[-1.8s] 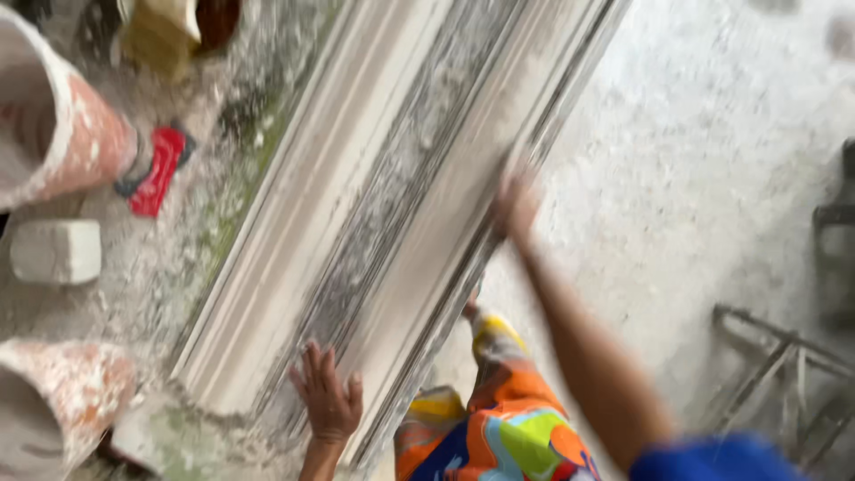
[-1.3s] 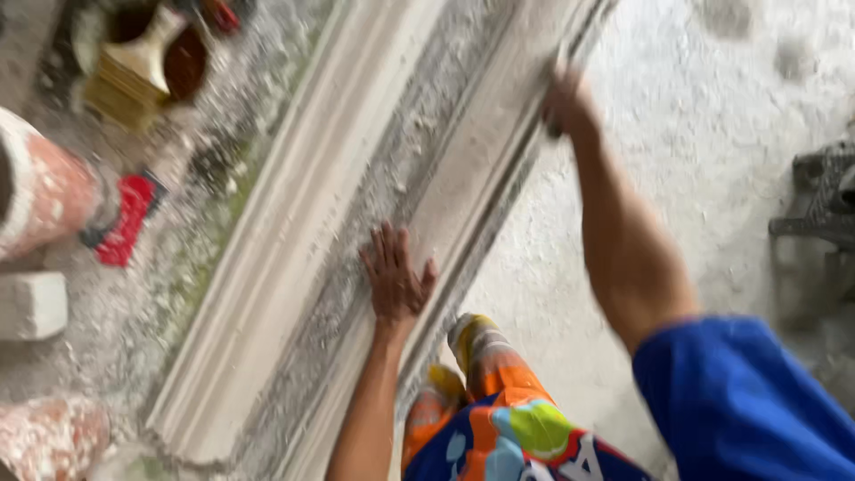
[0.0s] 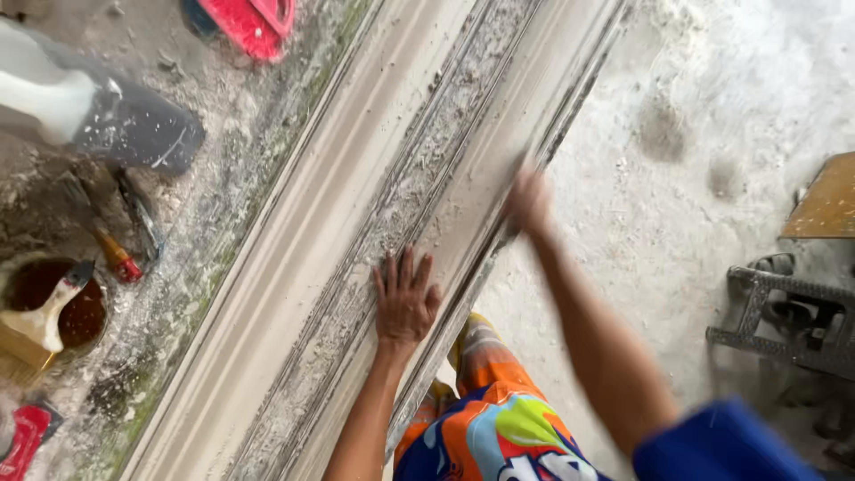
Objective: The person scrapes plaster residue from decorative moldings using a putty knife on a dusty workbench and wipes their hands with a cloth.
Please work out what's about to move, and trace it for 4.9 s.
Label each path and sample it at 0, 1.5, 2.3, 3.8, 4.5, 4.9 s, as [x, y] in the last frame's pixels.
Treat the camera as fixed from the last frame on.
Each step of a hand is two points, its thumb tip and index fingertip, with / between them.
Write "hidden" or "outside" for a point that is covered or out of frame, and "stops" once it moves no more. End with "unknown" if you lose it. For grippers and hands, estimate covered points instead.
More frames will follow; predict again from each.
narrow putty knife with dark handle: [521, 194] [561, 125] outside outside outside outside
left hand: [438, 288]/[431, 256] [465, 213]/[444, 180] [572, 39]/[567, 2] outside outside outside
right hand: [514, 177]/[521, 187] [572, 86]/[580, 79] outside outside outside outside

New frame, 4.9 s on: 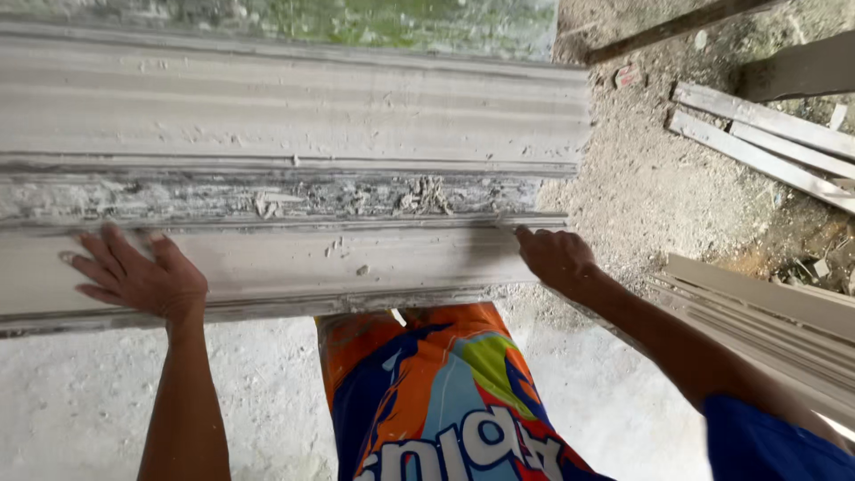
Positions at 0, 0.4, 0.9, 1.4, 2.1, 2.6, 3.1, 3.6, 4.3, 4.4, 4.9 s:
narrow putty knife with dark handle: [528, 234] [680, 242] [564, 232] [493, 231] [569, 235] [573, 252] [441, 235] [199, 248] [32, 258] [190, 249] outside
left hand: [157, 248]/[111, 234] [159, 249]/[105, 234] [151, 244]/[112, 231] [151, 243]/[113, 227] [150, 245]/[115, 230] [142, 245]/[107, 230] [135, 249]/[93, 241] [114, 271]/[67, 266] [12, 317]/outside outside outside
right hand: [535, 257]/[531, 241] [669, 262]/[660, 251] [554, 254]/[541, 234] [493, 251]/[476, 233] [564, 247]/[556, 245] [545, 243]/[548, 247] [438, 249]/[433, 232] [196, 260]/[206, 244] [33, 277]/[49, 250] [180, 268]/[175, 238] outside

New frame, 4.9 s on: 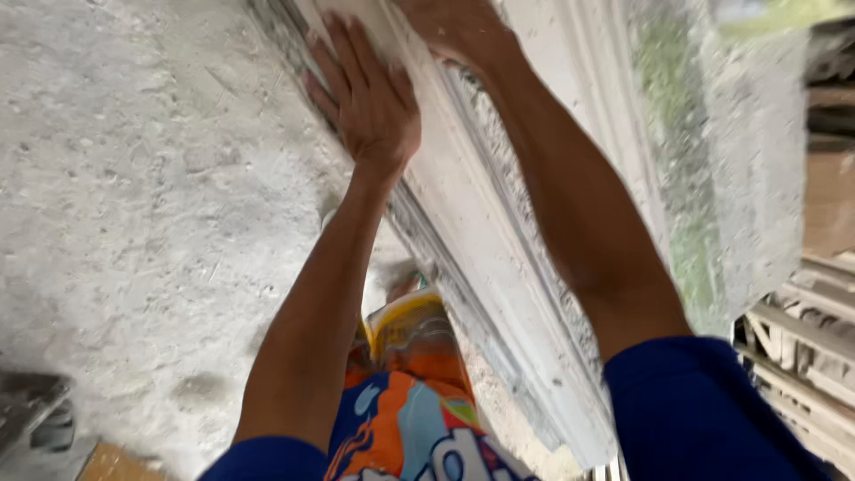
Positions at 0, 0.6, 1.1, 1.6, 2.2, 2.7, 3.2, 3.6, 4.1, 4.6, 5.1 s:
narrow putty knife with dark handle: [508, 199] outside outside outside outside hidden hidden hidden outside hidden hidden
left hand: [402, 74]/[355, 38] [392, 67]/[347, 29] outside outside unknown
right hand: [400, 27]/[408, 39] outside/[393, 1] outside outside outside unknown

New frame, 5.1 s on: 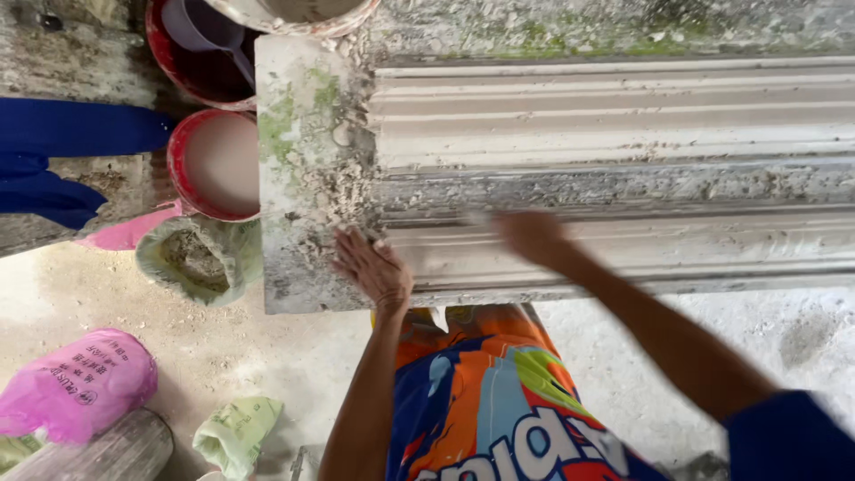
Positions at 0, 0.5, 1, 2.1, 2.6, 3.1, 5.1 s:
narrow putty knife with dark handle: [501, 223] [351, 247] [320, 258] [369, 285] [414, 238] [727, 230] outside
left hand: [380, 246]/[353, 232] [271, 239]/[245, 217] [235, 230]/[263, 225] [228, 301]/[238, 304] [163, 258]/[154, 247] [379, 240]/[360, 218] outside
right hand: [500, 234]/[509, 242] [329, 261]/[343, 248] [299, 261]/[323, 258] [363, 291]/[376, 277] [419, 234]/[438, 234] [741, 219]/[718, 225] outside

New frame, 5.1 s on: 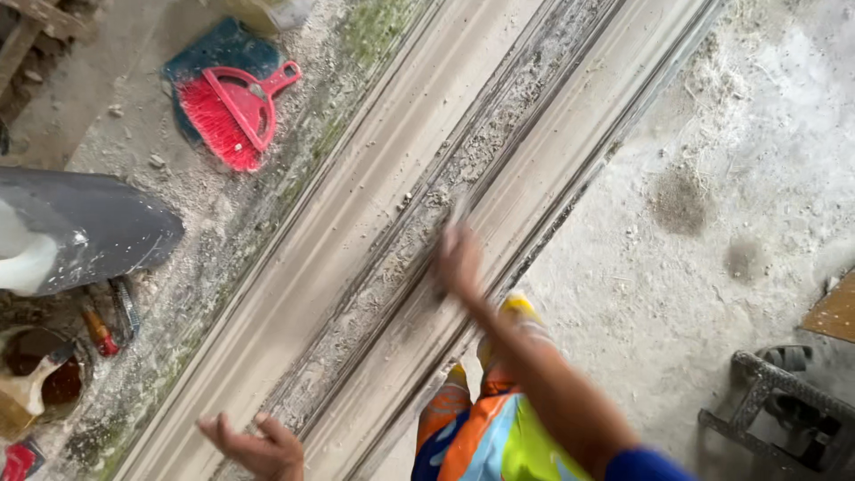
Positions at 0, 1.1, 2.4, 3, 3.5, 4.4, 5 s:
narrow putty knife with dark handle: [450, 243] [577, 55] outside outside outside [619, 144] outside
left hand: [259, 430]/[223, 429] [512, 165]/[483, 151] [599, 61]/[559, 60] [604, 60]/[566, 55] [609, 50]/[565, 51] [537, 130]/[504, 140] [596, 288]/[573, 307]
right hand: [448, 239]/[454, 236] [594, 26]/[587, 47] outside outside outside [631, 151]/[613, 156] outside

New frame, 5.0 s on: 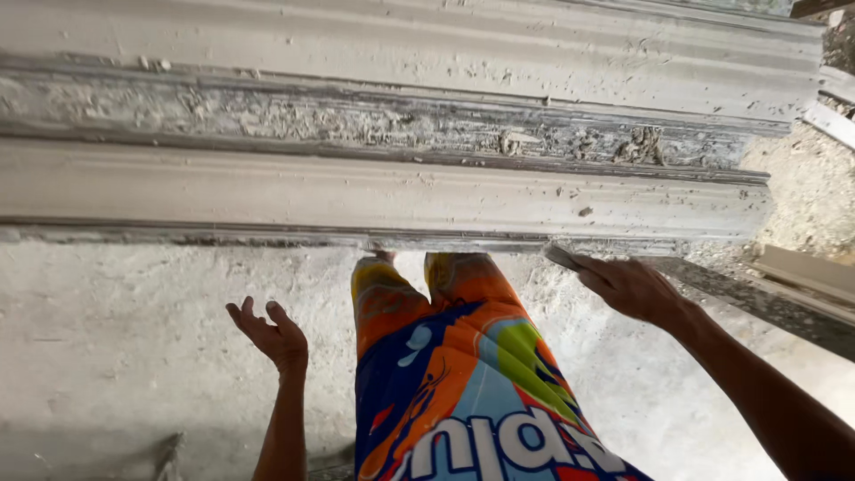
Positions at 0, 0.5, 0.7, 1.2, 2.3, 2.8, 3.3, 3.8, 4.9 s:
narrow putty knife with dark handle: [581, 266] [394, 238] [195, 241] [469, 252] [90, 39] [141, 52] [246, 244] [445, 314] outside
left hand: [268, 310]/[245, 305] [296, 397]/[273, 411] [339, 410]/[314, 423] [334, 449]/[328, 452] [145, 428]/[136, 427] [119, 448]/[103, 451] [89, 370]/[73, 370] [58, 340]/[15, 344] outside
right hand: [587, 281]/[576, 263] [409, 258]/[387, 240] [193, 257]/[233, 250] [469, 270]/[463, 248] [8, 12]/[61, 13] [114, 1]/[131, 41] [228, 223]/[238, 235] [429, 298]/[431, 292] outside

